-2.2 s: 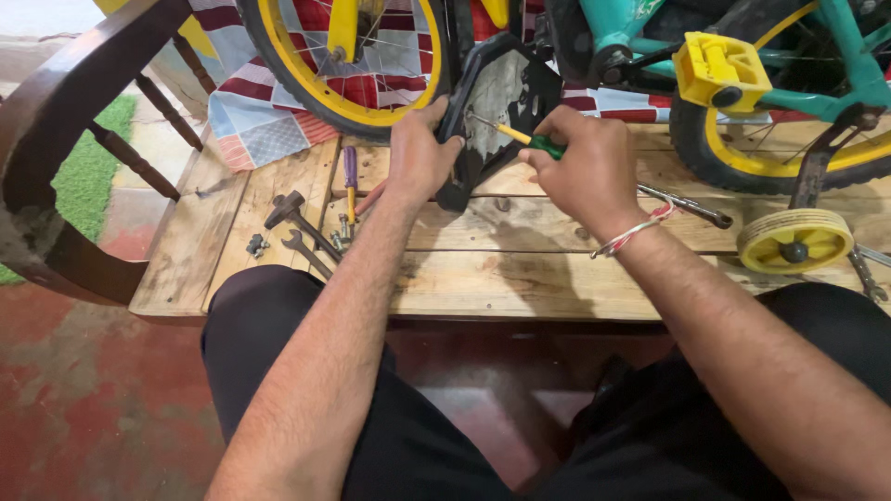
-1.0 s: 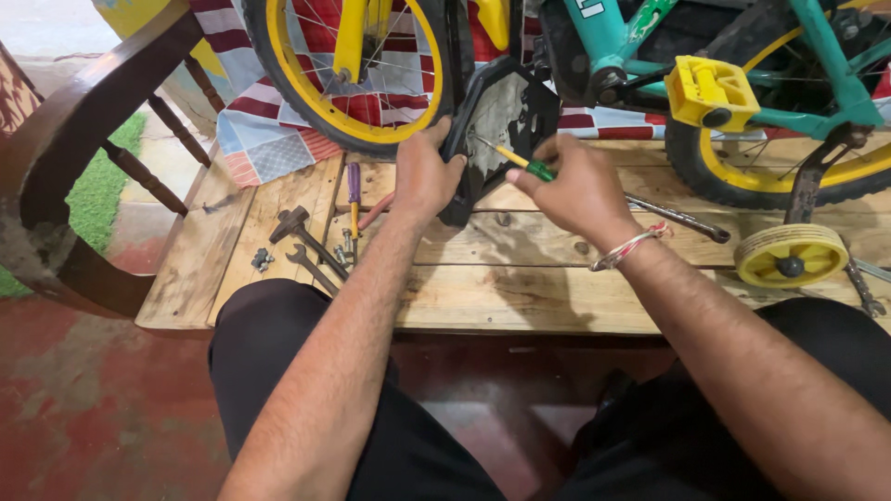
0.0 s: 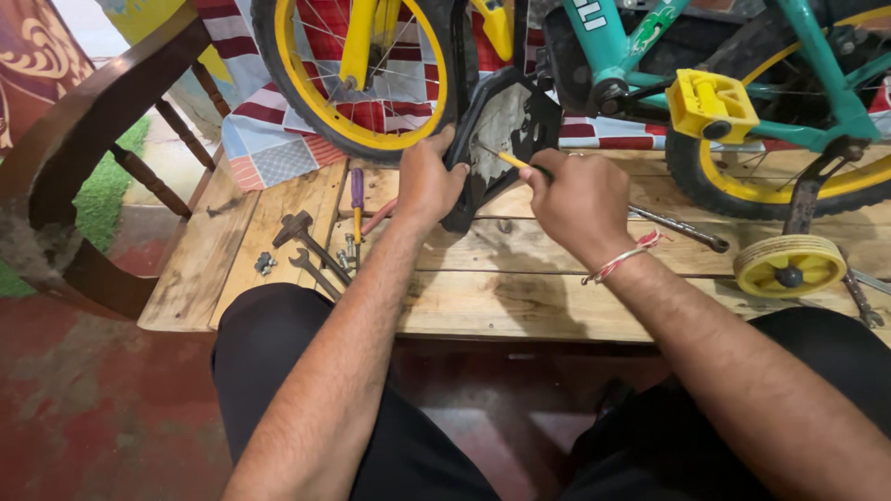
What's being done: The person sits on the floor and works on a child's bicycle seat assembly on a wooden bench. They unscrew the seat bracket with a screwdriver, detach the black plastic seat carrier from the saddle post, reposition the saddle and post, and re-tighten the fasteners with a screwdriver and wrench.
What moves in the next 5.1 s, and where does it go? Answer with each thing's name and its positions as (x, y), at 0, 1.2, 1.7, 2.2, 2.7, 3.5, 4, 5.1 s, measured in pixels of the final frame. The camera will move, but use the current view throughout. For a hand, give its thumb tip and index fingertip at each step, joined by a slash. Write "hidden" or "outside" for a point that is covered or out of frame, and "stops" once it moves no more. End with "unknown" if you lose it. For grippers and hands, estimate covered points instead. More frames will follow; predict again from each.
green and yellow screwdriver: (525, 166) (522, 165) (522, 167) (525, 175) (523, 164) (520, 174) (529, 174) (534, 184)
left hand: (463, 168)/(451, 129) (462, 168)/(449, 128) (458, 172)/(451, 136) (464, 172)/(454, 127) (463, 167)/(453, 124) (462, 169)/(453, 124) (467, 180)/(452, 134) (435, 171)/(434, 142)
right hand: (526, 172)/(537, 169) (523, 174)/(541, 174) (519, 182)/(537, 167) (527, 161)/(523, 188) (523, 170)/(534, 170) (526, 172)/(528, 174) (531, 170)/(530, 192) (527, 189)/(528, 189)

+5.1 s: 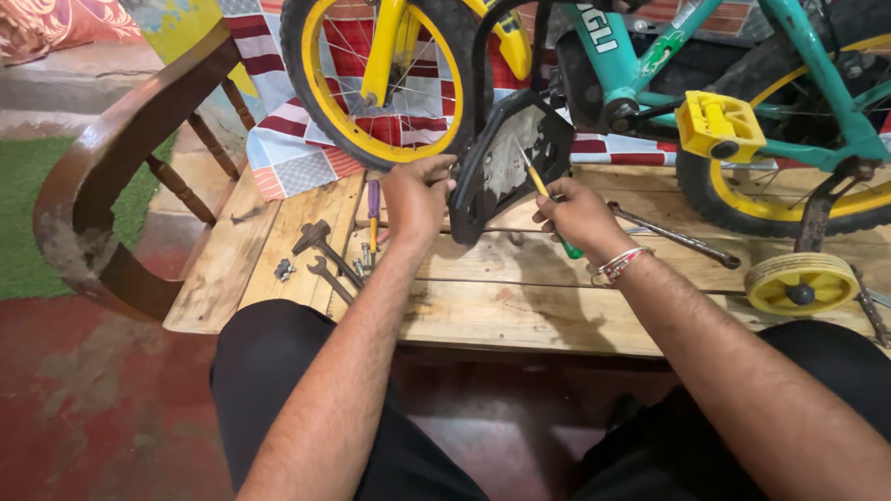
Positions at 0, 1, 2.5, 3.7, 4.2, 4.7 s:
green and yellow screwdriver: (546, 196) (575, 242) hidden (581, 257) stops
black plastic seat backrest with tubular bracket: (511, 156) (516, 151) (495, 172) (511, 150) (505, 105) (510, 95)
left hand: (450, 182)/(450, 154) (487, 178)/(460, 155) (435, 184)/(441, 203) (416, 165)/(401, 170) (430, 174)/(447, 187) (435, 165)/(448, 210)
right hand: (539, 200)/(540, 201) (561, 265)/(573, 252) (575, 150)/(578, 176) (589, 137)/(584, 148) (547, 142)/(540, 139) (509, 163)/(507, 186)

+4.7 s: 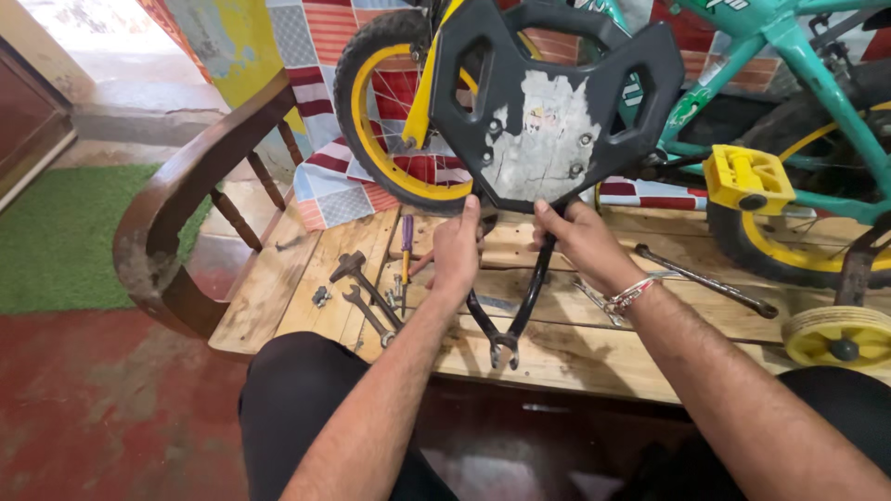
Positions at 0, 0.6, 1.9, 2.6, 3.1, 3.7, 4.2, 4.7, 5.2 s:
black plastic seat backrest with tubular bracket: (543, 139) (536, 140) (473, 145) (485, 152) (467, 140) (412, 125) (384, 121) (382, 125) (389, 121)
yellow and green bicycle saddle with metal post: hidden hidden (569, 176) (578, 173) (559, 188) (549, 243) (499, 260) (499, 266) (497, 268)
left hand: (469, 200)/(480, 243) (472, 197)/(488, 222) (449, 189)/(436, 187) (458, 192)/(451, 192) (446, 177)/(438, 178) (394, 168)/(386, 173) (371, 161)/(371, 174) (371, 162)/(363, 169) (389, 166)/(376, 167)
right hand: (540, 202)/(538, 222) (537, 204)/(537, 211) (551, 243)/(570, 221) (572, 221)/(588, 216) (573, 225)/(585, 227) (593, 262)/(605, 259) (552, 285)/(555, 270) (550, 298)/(553, 280) (539, 297)/(540, 282)

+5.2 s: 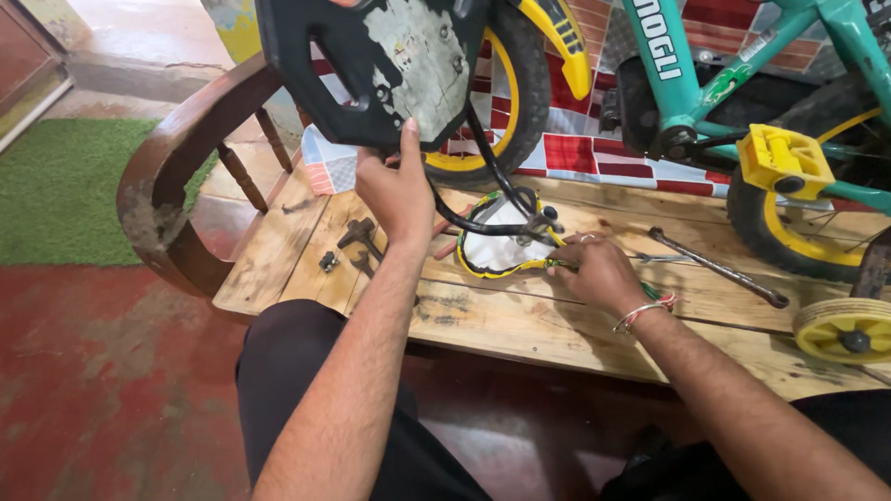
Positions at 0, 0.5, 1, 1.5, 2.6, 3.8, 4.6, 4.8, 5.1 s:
black plastic seat backrest with tubular bracket: (412, 75) (420, 65) (421, 61) (392, 58) (371, 100) (316, 73) (329, 113) (339, 113) (362, 112)
yellow and green bicycle saddle with metal post: (510, 239) (512, 240) (512, 246) (517, 234) (524, 250) (538, 223) (517, 248) stops
left hand: (410, 124)/(395, 125) (428, 117)/(405, 116) (435, 116)/(402, 110) (401, 100)/(371, 101) (373, 112)/(355, 135) (323, 132)/(319, 128) (342, 163)/(338, 144) (352, 159)/(351, 129) (376, 153)/(378, 108)
right hand: (550, 271)/(551, 255) (552, 269)/(553, 254) (552, 275)/(556, 260) (562, 253)/(566, 241) (571, 247)/(576, 240) (591, 212)/(590, 225) (562, 270)/(571, 260) (581, 220)/(581, 208) (533, 211)/(524, 195)

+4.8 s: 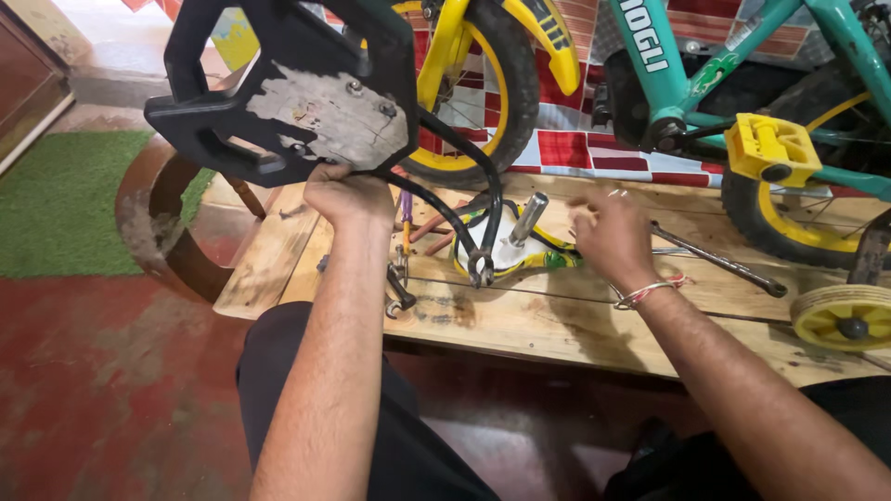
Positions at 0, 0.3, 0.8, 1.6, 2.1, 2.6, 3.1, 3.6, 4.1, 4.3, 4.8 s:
black plastic seat backrest with tubular bracket: (323, 117) (344, 115) (334, 141) (364, 211) (381, 225) (382, 218) (411, 196) (426, 195) (444, 184) (446, 180) (444, 170)
yellow and green bicycle saddle with metal post: (511, 245) (511, 245) (511, 245) (511, 245) (506, 247) (508, 213) (527, 179) (530, 178) (527, 169) (525, 172) (544, 189)
left hand: (338, 163)/(336, 132) (361, 156)/(362, 110) (438, 179)/(443, 168) (509, 183)/(499, 167) (486, 173)/(475, 156) (487, 161)/(477, 142) (504, 139)/(492, 120) (513, 151)/(504, 129) (496, 141)/(486, 114) (498, 134)/(492, 104) (587, 116)/(594, 85)
right hand: (573, 216)/(572, 204) (522, 209)/(513, 193) (533, 192)/(532, 169) (517, 187)/(522, 161) (531, 238)/(533, 212) (537, 195)/(537, 184) (564, 159)/(563, 148) (565, 158)/(564, 148) (571, 152)/(570, 139) (568, 152)/(567, 141) (568, 156)/(570, 147)

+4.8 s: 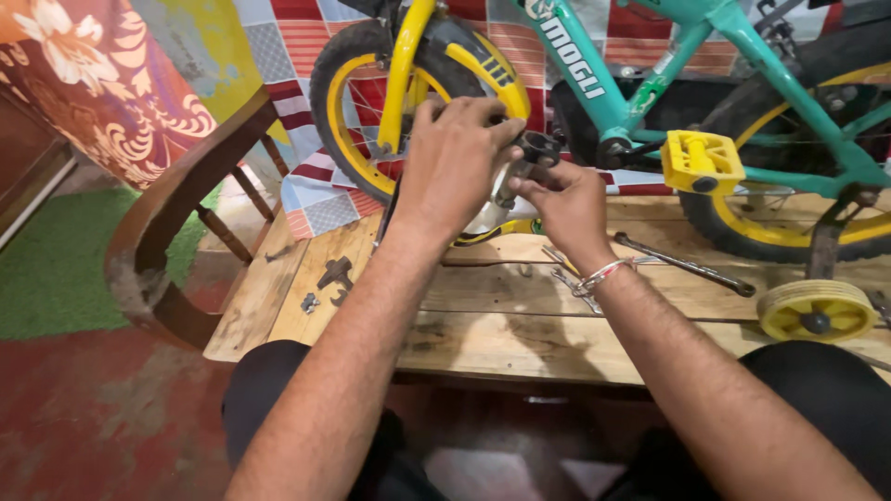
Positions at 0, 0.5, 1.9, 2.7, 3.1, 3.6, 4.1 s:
black plastic seat backrest with tubular bracket: (394, 209) (400, 202) (385, 224) (393, 220) (397, 222) (393, 239) (346, 235)
yellow and green bicycle saddle with metal post: (496, 217) (495, 222) (487, 234) (490, 224) (487, 222) (473, 229) (425, 242)
left hand: (518, 151)/(521, 124) (517, 159)/(520, 138) (507, 154)/(502, 147) (487, 125)/(507, 179) (511, 135)/(545, 178) (520, 163)/(526, 197) (490, 202)/(484, 224)
right hand: (516, 184)/(517, 176) (512, 189)/(514, 172) (509, 196)/(509, 176) (506, 193)/(507, 183) (515, 198)/(515, 183) (523, 205)/(522, 181) (486, 230)/(482, 217)

